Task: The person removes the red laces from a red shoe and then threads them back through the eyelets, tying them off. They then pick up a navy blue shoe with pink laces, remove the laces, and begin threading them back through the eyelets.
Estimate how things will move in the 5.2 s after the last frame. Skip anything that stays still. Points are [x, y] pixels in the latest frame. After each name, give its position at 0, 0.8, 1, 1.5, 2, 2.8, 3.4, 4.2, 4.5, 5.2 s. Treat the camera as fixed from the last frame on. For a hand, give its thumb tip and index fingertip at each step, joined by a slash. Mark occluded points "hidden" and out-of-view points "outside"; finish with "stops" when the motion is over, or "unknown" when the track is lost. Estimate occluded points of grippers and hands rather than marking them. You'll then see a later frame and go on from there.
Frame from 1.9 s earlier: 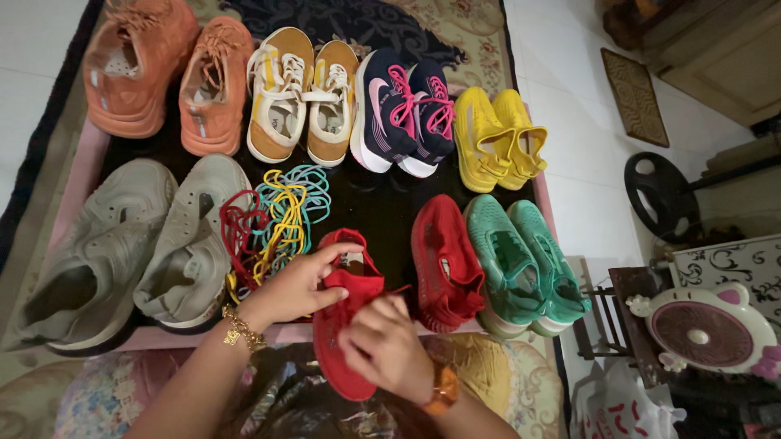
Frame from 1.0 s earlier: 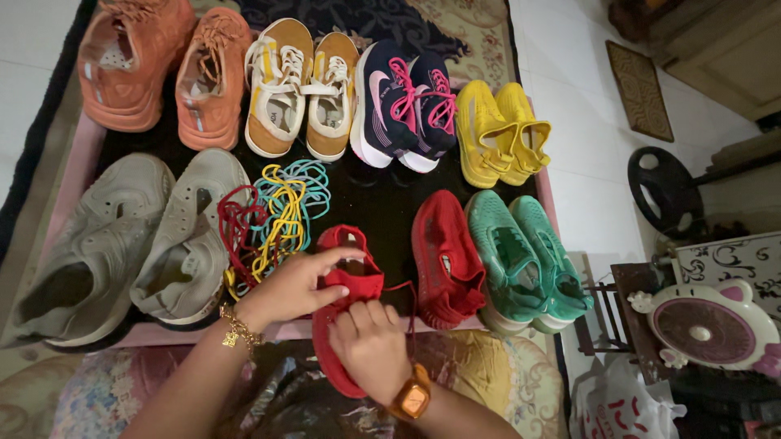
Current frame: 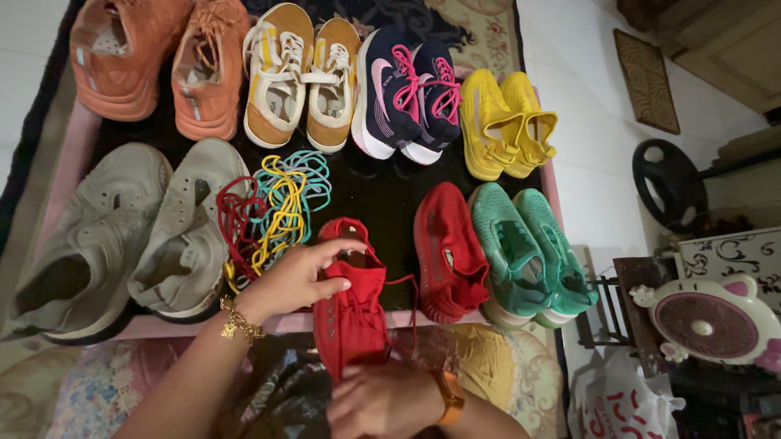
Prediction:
red shoelace: [366, 320] [396, 288] [399, 288] [366, 316] [364, 310] [369, 309] [391, 295] [365, 221] [334, 214] [342, 297]
left hand: [346, 289]/[363, 248] [342, 287]/[365, 247] [343, 286]/[364, 247] [346, 284]/[364, 255] [345, 280]/[354, 261] [352, 277]/[355, 258] [354, 286]/[350, 271] [293, 231]/[295, 251] [264, 218]/[268, 223] [320, 287]/[327, 280]
right hand: outside/[358, 434] [327, 304]/[342, 313] [331, 314]/[343, 321] [312, 360]/[327, 359] [319, 386]/[342, 369] [386, 319]/[392, 293] [435, 284]/[432, 276] [519, 237]/[519, 199] [400, 273]/[397, 248] [339, 320]/[342, 304]

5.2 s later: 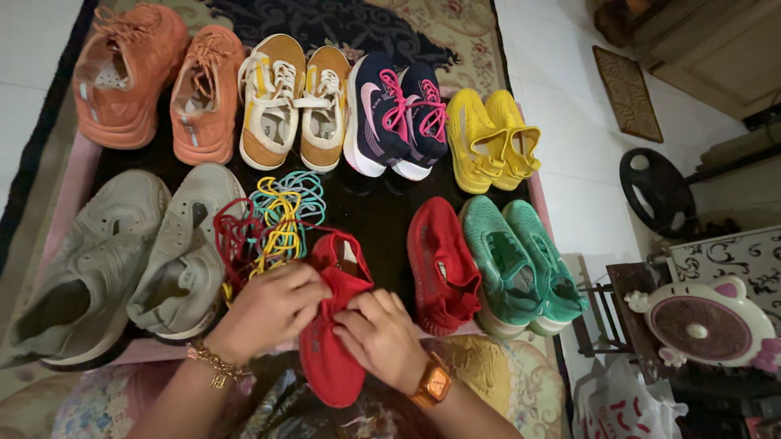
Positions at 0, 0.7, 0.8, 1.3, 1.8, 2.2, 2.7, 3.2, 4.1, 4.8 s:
red shoelace: [338, 310] [334, 312] [333, 311] [330, 313] [353, 324] [340, 321] [353, 318] [344, 318] [352, 318] [341, 308]
left hand: [316, 301]/[323, 294] [319, 310]/[322, 304] [321, 311]/[322, 303] [318, 315]/[323, 306] [325, 312]/[326, 307] [322, 313]/[324, 305] [350, 333]/[341, 322] [331, 323]/[322, 319] [342, 326]/[330, 320] [325, 305]/[314, 291]
right hand: [336, 332]/[338, 316] [335, 352]/[338, 341] [326, 353]/[340, 341] [327, 335]/[336, 324] [370, 324]/[378, 323] [349, 335]/[351, 327] [365, 307]/[365, 280] [361, 298]/[369, 283] [356, 285]/[359, 271] [359, 293]/[360, 278]

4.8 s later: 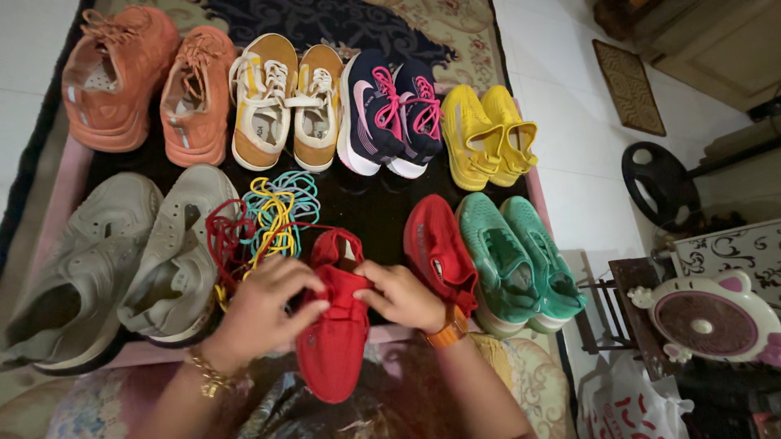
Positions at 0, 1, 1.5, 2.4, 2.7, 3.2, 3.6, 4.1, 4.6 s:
red knit sneaker: [336, 315] [338, 315] [336, 296] stops
red shoelace: [338, 310] [317, 303] [330, 294] [310, 290] [309, 291] [342, 296] [341, 296] [321, 289] [337, 290]
left hand: [322, 308]/[311, 293] [278, 309]/[293, 288] [295, 296]/[309, 278] [273, 273]/[267, 266] [272, 271]/[277, 255] [337, 295]/[325, 288] [330, 296]/[319, 288] [304, 280]/[292, 277] [321, 291]/[322, 271]
right hand: [357, 295]/[357, 279] [359, 309]/[355, 280] [369, 290]/[355, 256] [364, 287]/[361, 258] [363, 285]/[363, 259] [361, 290]/[359, 280] [361, 294]/[358, 277] [364, 289]/[364, 266] [365, 289]/[360, 272]

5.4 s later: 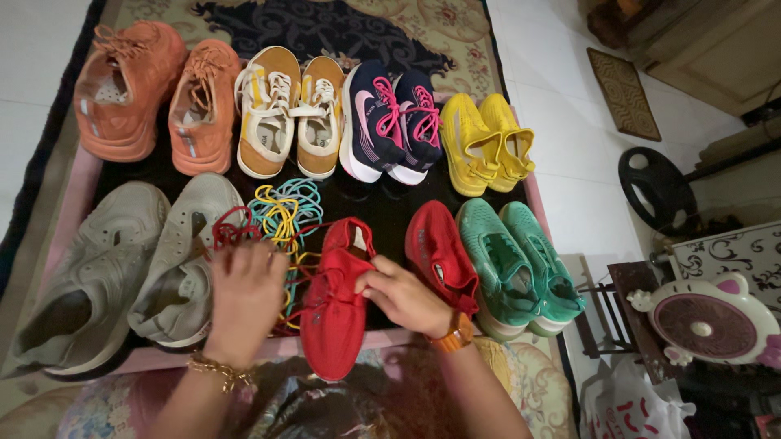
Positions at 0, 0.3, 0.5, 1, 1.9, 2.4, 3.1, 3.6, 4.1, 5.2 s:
red shoelace: [307, 293] [309, 292] [338, 297] [340, 300] [338, 298] [339, 293] [325, 313] [335, 308] [314, 332] [324, 331]
left hand: [276, 274]/[278, 260] [279, 270]/[282, 249] [334, 315]/[319, 297] [337, 317]/[320, 306] [334, 305]/[326, 294] [320, 294]/[326, 280] [306, 317]/[289, 336] [330, 300]/[324, 293] [302, 329]/[304, 322] [329, 284]/[349, 255]
right hand: [366, 296]/[360, 290] [358, 304]/[362, 288] [358, 297]/[358, 280] [359, 298]/[359, 286] [341, 335]/[358, 324] [367, 282]/[375, 262] [358, 275]/[366, 260] [356, 275]/[366, 263] [359, 275]/[362, 259] [342, 297]/[343, 286]

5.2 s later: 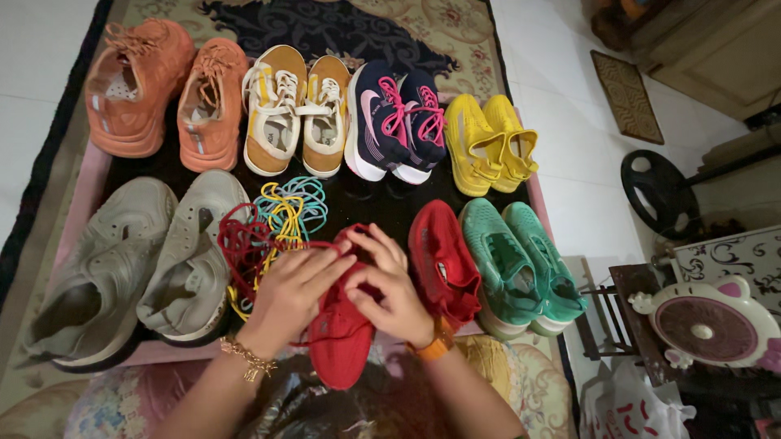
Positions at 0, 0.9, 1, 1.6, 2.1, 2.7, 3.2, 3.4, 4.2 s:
red shoelace: [327, 329] [333, 325] [335, 315] [314, 303] [313, 306] [341, 310] [304, 315] [329, 313] [343, 311]
left hand: [332, 282]/[352, 254] [329, 309]/[324, 304] [320, 304]/[315, 300] [282, 284]/[278, 264] [284, 299]/[283, 297] [333, 304]/[327, 301] [254, 280]/[258, 273] [310, 294]/[309, 282] [263, 284]/[257, 295]
right hand: [344, 296]/[346, 284] [361, 282]/[372, 264] [363, 276]/[369, 265] [364, 276]/[369, 265] [368, 276]/[377, 266] [365, 273]/[369, 263] [371, 273]/[372, 264] [369, 271]/[372, 260] [379, 306]/[382, 302]

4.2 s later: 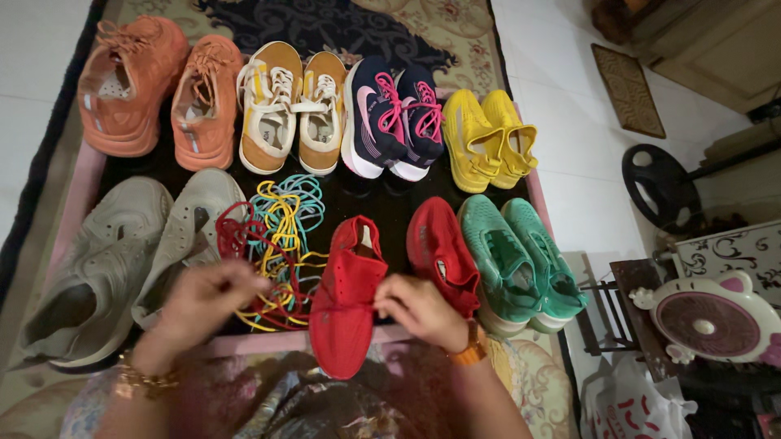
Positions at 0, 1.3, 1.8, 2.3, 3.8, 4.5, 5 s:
red shoelace: [339, 309] [363, 305] [373, 305] [387, 325] [381, 332] [384, 304] [387, 299]
left hand: [259, 283]/[253, 294] [108, 237]/[150, 234] [273, 257]/[251, 245] [355, 310]/[348, 245] [319, 315]/[321, 304] [319, 315]/[316, 303] [298, 291]/[294, 291]
right hand: [376, 303]/[378, 299] [602, 252]/[594, 241] [371, 311]/[378, 296] [401, 306]/[393, 302] [372, 314]/[375, 304] [401, 288]/[402, 287] [449, 259]/[448, 258]

